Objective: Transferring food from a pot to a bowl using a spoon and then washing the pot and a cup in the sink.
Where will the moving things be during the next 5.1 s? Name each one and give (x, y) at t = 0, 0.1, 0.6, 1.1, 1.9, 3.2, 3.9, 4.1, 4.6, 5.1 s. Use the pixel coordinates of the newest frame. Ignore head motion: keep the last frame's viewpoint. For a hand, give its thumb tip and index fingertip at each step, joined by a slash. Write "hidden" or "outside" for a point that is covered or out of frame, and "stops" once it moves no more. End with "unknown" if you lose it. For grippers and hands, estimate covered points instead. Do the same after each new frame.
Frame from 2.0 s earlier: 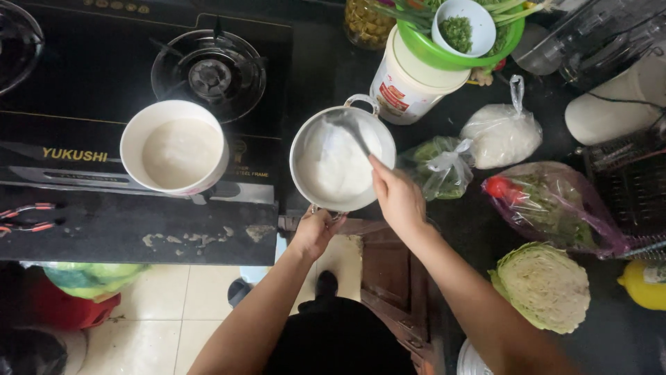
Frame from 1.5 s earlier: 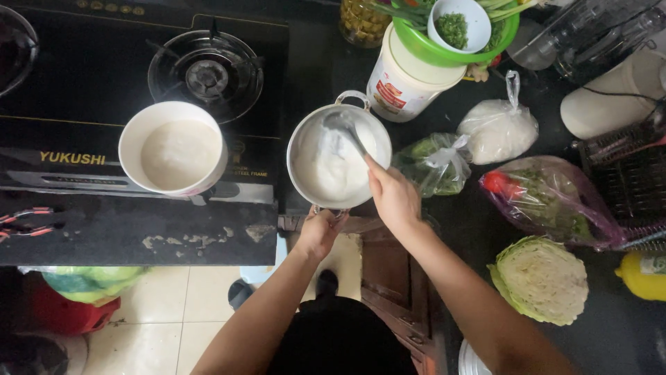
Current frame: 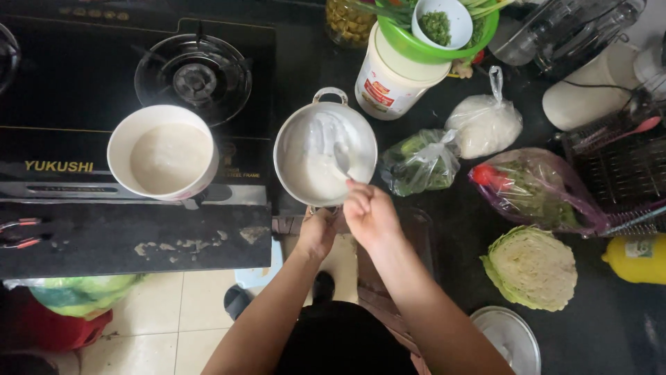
two-handled aluminum pot: (325, 153) (324, 154) (331, 155) (332, 156) (343, 155) (40, 83) (33, 60) (34, 65) (42, 66) (49, 69)
large metal spoon: (342, 167) (342, 168) (349, 143) (318, 166) (365, 157) outside (22, 53) (45, 79) (72, 80) (14, 82)
left hand: (331, 215)/(325, 191) (331, 215)/(324, 193) (331, 211)/(325, 192) (326, 208)/(322, 196) (328, 208)/(327, 192) outside outside outside outside outside
right hand: (361, 185)/(352, 180) (363, 177)/(356, 173) (347, 161)/(349, 164) (360, 197)/(344, 172) (394, 197)/(385, 176) (108, 110)/(78, 81) (131, 72)/(96, 55) (147, 87)/(112, 73) (163, 95)/(133, 80) (122, 112)/(77, 94)

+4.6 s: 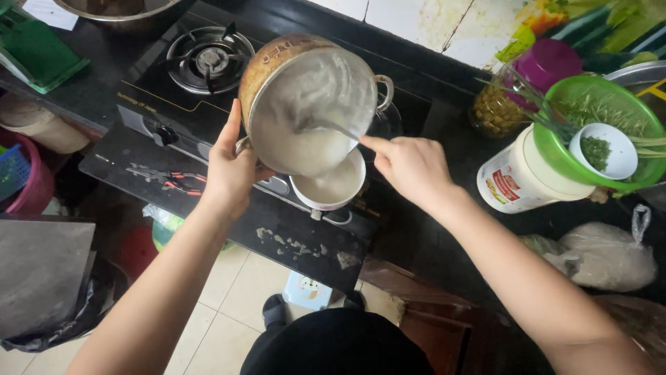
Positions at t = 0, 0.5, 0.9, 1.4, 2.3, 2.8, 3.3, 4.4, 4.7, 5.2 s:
large metal spoon: (328, 125) (303, 119) (327, 146) (328, 151) (351, 144) (333, 157) (344, 142) (326, 92) (302, 138) (328, 105)
left hand: (258, 142)/(235, 100) (258, 150)/(238, 105) (253, 153)/(236, 102) (253, 151)/(239, 104) (251, 157)/(240, 111) (252, 158)/(233, 111) (252, 147)/(230, 108) (257, 158)/(233, 114) (258, 155)/(241, 108) (255, 153)/(236, 105)
right hand: (381, 155)/(365, 138) (352, 159)/(333, 139) (374, 173)/(356, 154) (374, 182)/(357, 162) (386, 180)/(374, 159) (371, 195)/(358, 174) (381, 190)/(369, 166) (333, 135)/(324, 125) (334, 186)/(329, 156) (339, 154)/(333, 135)

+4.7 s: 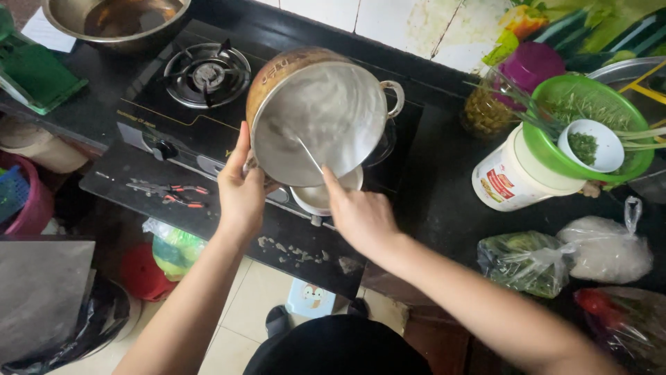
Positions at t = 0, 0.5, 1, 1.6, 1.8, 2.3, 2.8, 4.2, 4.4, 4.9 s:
large metal spoon: (304, 147) (327, 114) (323, 155) (331, 131) (335, 132) (344, 135) (363, 101) (317, 142) (314, 119) (321, 122)
right hand: (337, 192)/(331, 163) (340, 161)/(333, 143) (364, 198)/(350, 170) (378, 175)/(362, 148) (381, 175)/(364, 149) (390, 173)/(372, 147) (394, 164)/(381, 134) (373, 179)/(348, 147) (367, 167)/(345, 137) (350, 176)/(340, 142)

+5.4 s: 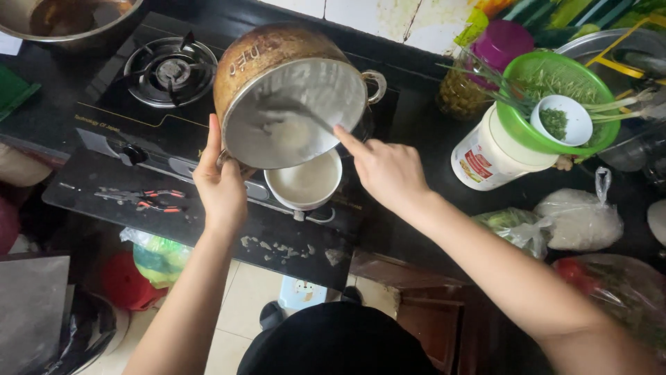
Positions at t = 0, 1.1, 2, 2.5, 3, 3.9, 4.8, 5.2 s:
two-handled aluminum pot: (292, 100) (289, 95) (299, 102) (297, 99) (298, 93) (285, 86) (281, 86) (273, 79)
large metal spoon: (307, 114) (310, 157) (312, 139) (319, 147) (342, 157) (332, 115) (323, 143) (345, 167)
left hand: (234, 159)/(212, 115) (242, 161)/(216, 123) (248, 162)/(224, 125) (247, 159)/(223, 121) (247, 154)/(223, 116) (236, 151)/(209, 112) stops
right hand: (357, 161)/(337, 130) (358, 205)/(344, 175) (350, 186)/(338, 159) (356, 201)/(346, 176) (374, 216)/(369, 190) (367, 171)/(357, 141) (360, 196)/(351, 168) (375, 228)/(373, 204)

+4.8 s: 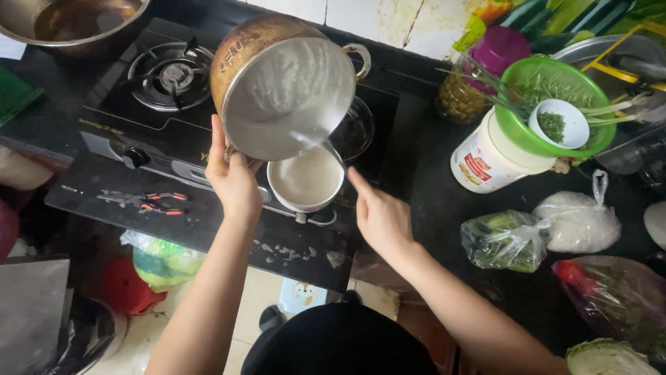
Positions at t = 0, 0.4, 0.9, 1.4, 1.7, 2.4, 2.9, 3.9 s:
two-handled aluminum pot: (285, 90) (277, 82) (263, 73) (247, 73) (205, 68) (183, 93) (191, 97) (428, 348)
large metal spoon: (326, 145) (347, 169) (344, 167) (345, 165) (337, 174) (335, 172) (351, 154) outside
left hand: (240, 151)/(214, 116) (239, 149)/(211, 113) (235, 146)/(204, 110) (230, 149)/(196, 114) (206, 153)/(169, 117) (191, 180)/(154, 149) (189, 182)/(159, 148) (355, 356)/(373, 318)
right hand: (362, 197)/(353, 169) (377, 229)/(375, 205) (363, 227)/(364, 203) (367, 231)/(369, 207) (358, 227)/(359, 208) (357, 222)/(356, 204) (373, 213)/(367, 195) outside

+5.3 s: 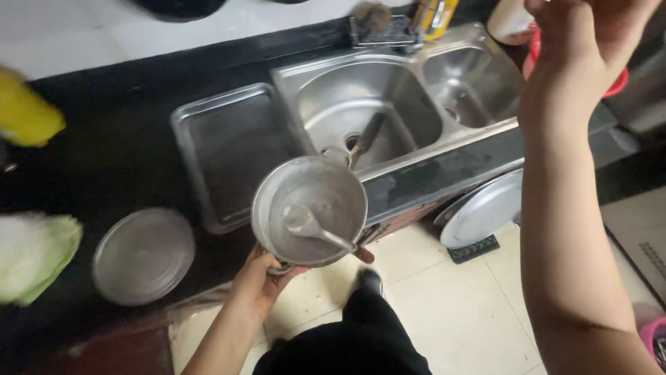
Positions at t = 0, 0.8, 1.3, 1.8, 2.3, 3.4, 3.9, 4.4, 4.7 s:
two-handled aluminum pot: (309, 210) (359, 135) (348, 143) (373, 125) stops
large metal spoon: (323, 234) (359, 133) (350, 148) (382, 130) stops
round aluminum pot lid: (144, 256) (144, 256) (144, 256) (144, 256) (144, 256) (415, 84) (420, 90) (418, 106) (414, 110)
chrome faucet handle: (413, 47) (413, 47) (413, 47) (413, 47) (413, 47) (486, 9) (473, 7) outside outside
left hand: (281, 262)/(279, 229) (372, 137)/(356, 131) (363, 131)/(351, 133) (264, 133)/(257, 126) (144, 243)/(133, 276) (409, 84)/(409, 83) (420, 94)/(420, 92) (417, 108)/(418, 108) (410, 114)/(412, 113)
right hand: (566, 11)/outside (535, 103)/(527, 102) (522, 118)/(513, 119) (439, 136)/(432, 132) (478, 96)/(477, 98) (475, 20)/(472, 26) (463, 25)/(462, 20) (445, 47)/(429, 56) (437, 42)/(429, 62)

